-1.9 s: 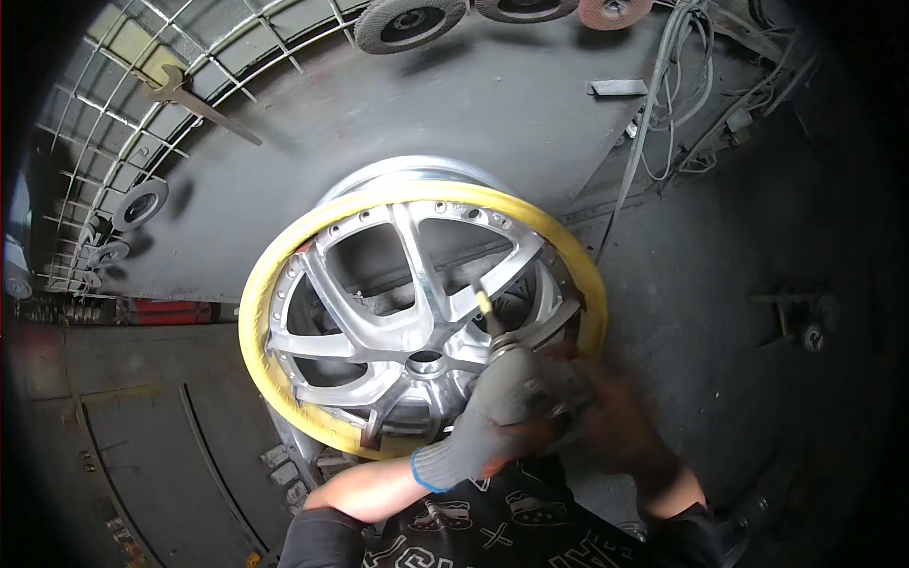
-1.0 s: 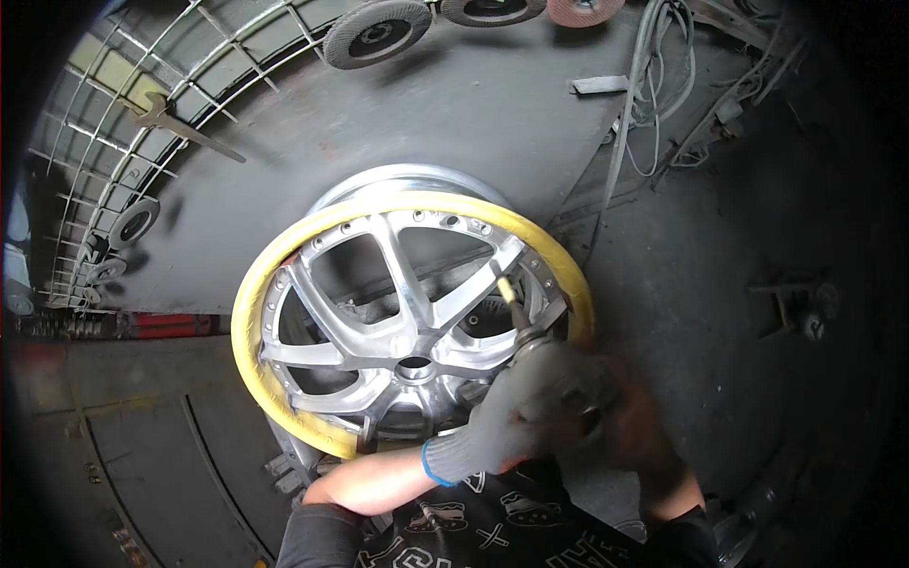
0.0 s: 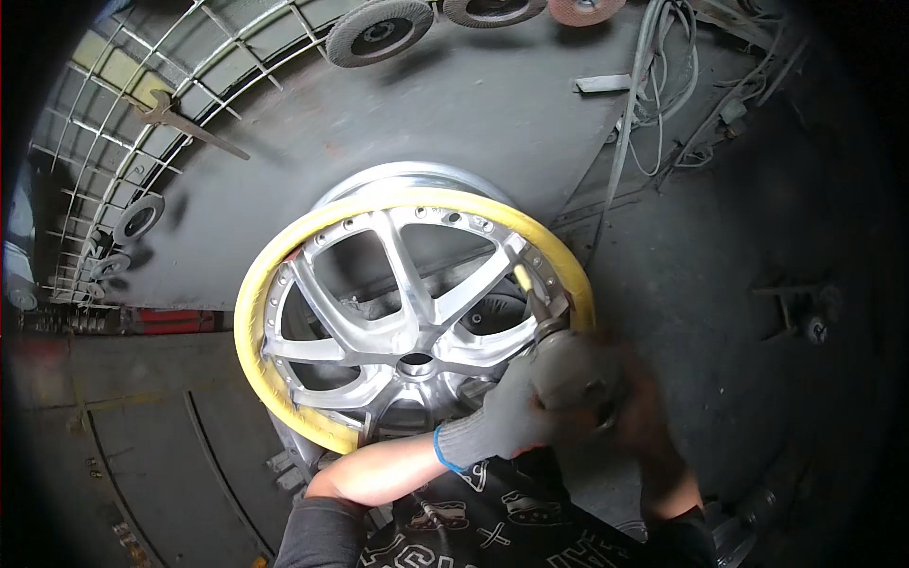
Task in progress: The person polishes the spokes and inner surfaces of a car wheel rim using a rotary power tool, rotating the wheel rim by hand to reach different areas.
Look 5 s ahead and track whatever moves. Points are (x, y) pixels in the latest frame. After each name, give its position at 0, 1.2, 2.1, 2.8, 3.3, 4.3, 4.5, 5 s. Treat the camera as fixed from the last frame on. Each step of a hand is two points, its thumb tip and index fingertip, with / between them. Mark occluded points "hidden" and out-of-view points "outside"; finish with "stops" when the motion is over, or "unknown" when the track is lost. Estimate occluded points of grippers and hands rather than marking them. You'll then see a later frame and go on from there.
gray rotary grinder with polishing bit: (571, 369) (522, 368) (566, 366) (571, 443) (613, 491) (542, 467) (508, 450) (468, 431)
left hand: (567, 405)/(578, 352) (540, 408)/(545, 358) (557, 399)/(574, 358) (528, 520)/(593, 411) (501, 537)/(607, 447) (532, 522)/(557, 453) (498, 507)/(523, 446) (474, 453)/(496, 429)
right hand: (602, 397)/(591, 348) (559, 396)/(554, 345) (596, 404)/(593, 347) (638, 502)/(590, 414) (626, 553)/(635, 473) (528, 511)/(532, 433) (501, 524)/(517, 430) (474, 493)/(502, 400)

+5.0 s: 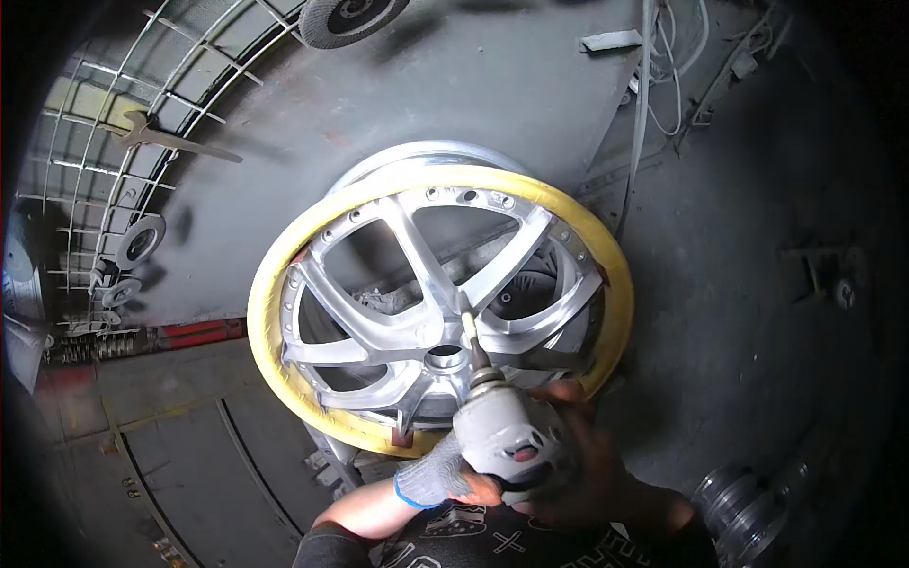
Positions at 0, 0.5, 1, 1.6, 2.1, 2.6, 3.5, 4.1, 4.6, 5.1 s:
gray rotary grinder with polishing bit: (504, 429) (497, 450) (500, 450) (493, 423) (514, 474) (491, 441) (482, 444) (493, 442) (503, 455) (499, 466)
left hand: (511, 450)/(534, 422) (502, 460)/(530, 449) (483, 528)/(528, 439) (480, 492)/(507, 415) (513, 532)/(534, 451) (491, 469)/(500, 421) (485, 476)/(506, 420) (495, 470)/(507, 418) (486, 477)/(512, 452) (489, 503)/(511, 455)
right hand: (512, 497)/(539, 396) (503, 517)/(527, 425) (513, 521)/(537, 426) (503, 490)/(523, 404) (522, 524)/(544, 455) (502, 486)/(532, 421) (489, 487)/(526, 424) (496, 486)/(527, 422) (506, 502)/(528, 439) (506, 514)/(526, 448)

